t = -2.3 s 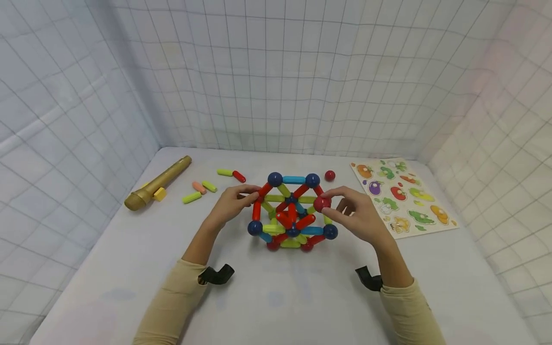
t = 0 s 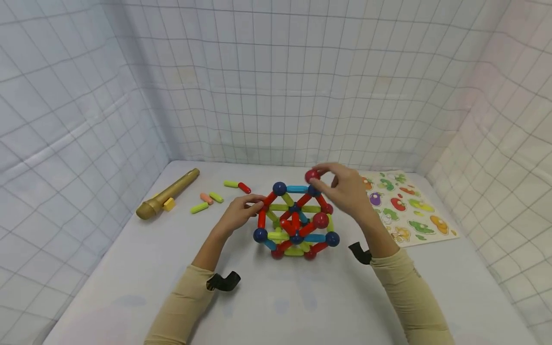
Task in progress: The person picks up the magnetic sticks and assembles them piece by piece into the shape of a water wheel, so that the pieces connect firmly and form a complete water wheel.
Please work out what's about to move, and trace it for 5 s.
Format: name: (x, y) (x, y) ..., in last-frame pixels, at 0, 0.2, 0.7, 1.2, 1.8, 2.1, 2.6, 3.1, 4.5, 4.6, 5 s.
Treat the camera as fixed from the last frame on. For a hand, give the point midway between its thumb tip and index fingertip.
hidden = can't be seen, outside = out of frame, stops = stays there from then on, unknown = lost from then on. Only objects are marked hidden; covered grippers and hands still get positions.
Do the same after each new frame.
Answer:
lime green magnetic stick: (199, 208) (199, 208) (199, 208) (204, 210) (209, 212) (247, 222) (265, 224) (269, 225) stops
lime green magnetic stick: (216, 197) (216, 197) (216, 197) (216, 197) (216, 197) (216, 197) (216, 197) (216, 197) (251, 189) (268, 197) (304, 218)
red magnetic ball: (312, 176) (282, 208) (279, 217) stops
left hand: (256, 202) (258, 202) (257, 201) (201, 200) (200, 210) (239, 223) (259, 225) (263, 226) (249, 191) (266, 199) (301, 221)
right hand: (304, 176) (274, 209) (270, 220) (330, 189) (318, 204) stops

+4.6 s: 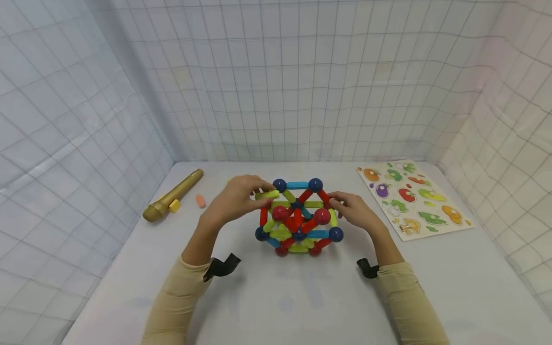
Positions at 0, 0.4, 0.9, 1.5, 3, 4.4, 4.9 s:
lime green magnetic stick: (268, 196) (306, 215) (299, 212) stops
pink magnetic stick: (201, 201) (201, 201) (201, 201) (201, 201) (329, 209) (328, 225) (326, 225)
left hand: (265, 198) (301, 219) (296, 212) (272, 197) (323, 212) (325, 227) (323, 230)

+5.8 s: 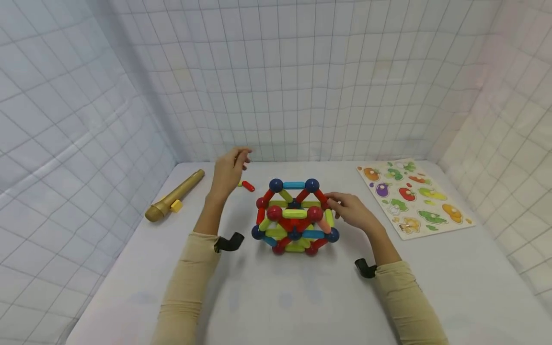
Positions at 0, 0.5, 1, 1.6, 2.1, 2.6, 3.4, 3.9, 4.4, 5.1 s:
red magnetic stick: (248, 186) (251, 188) (244, 193) (252, 186) (270, 196) (274, 197) stops
lime green magnetic stick: (233, 184) (233, 184) (233, 184) (233, 184) (233, 184) (233, 184) (235, 184) (241, 175) (256, 202) (272, 193)

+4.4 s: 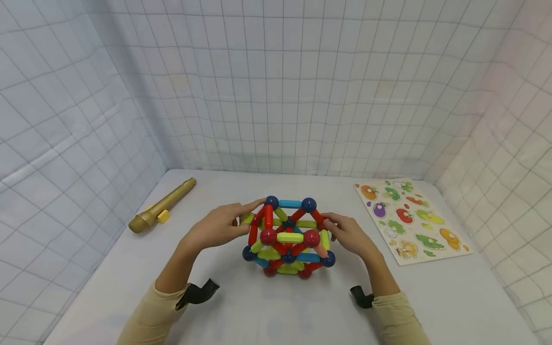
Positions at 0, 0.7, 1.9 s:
lime green magnetic stick: (248, 219) (266, 211) (312, 218)
left hand: (249, 215) (267, 207) unknown

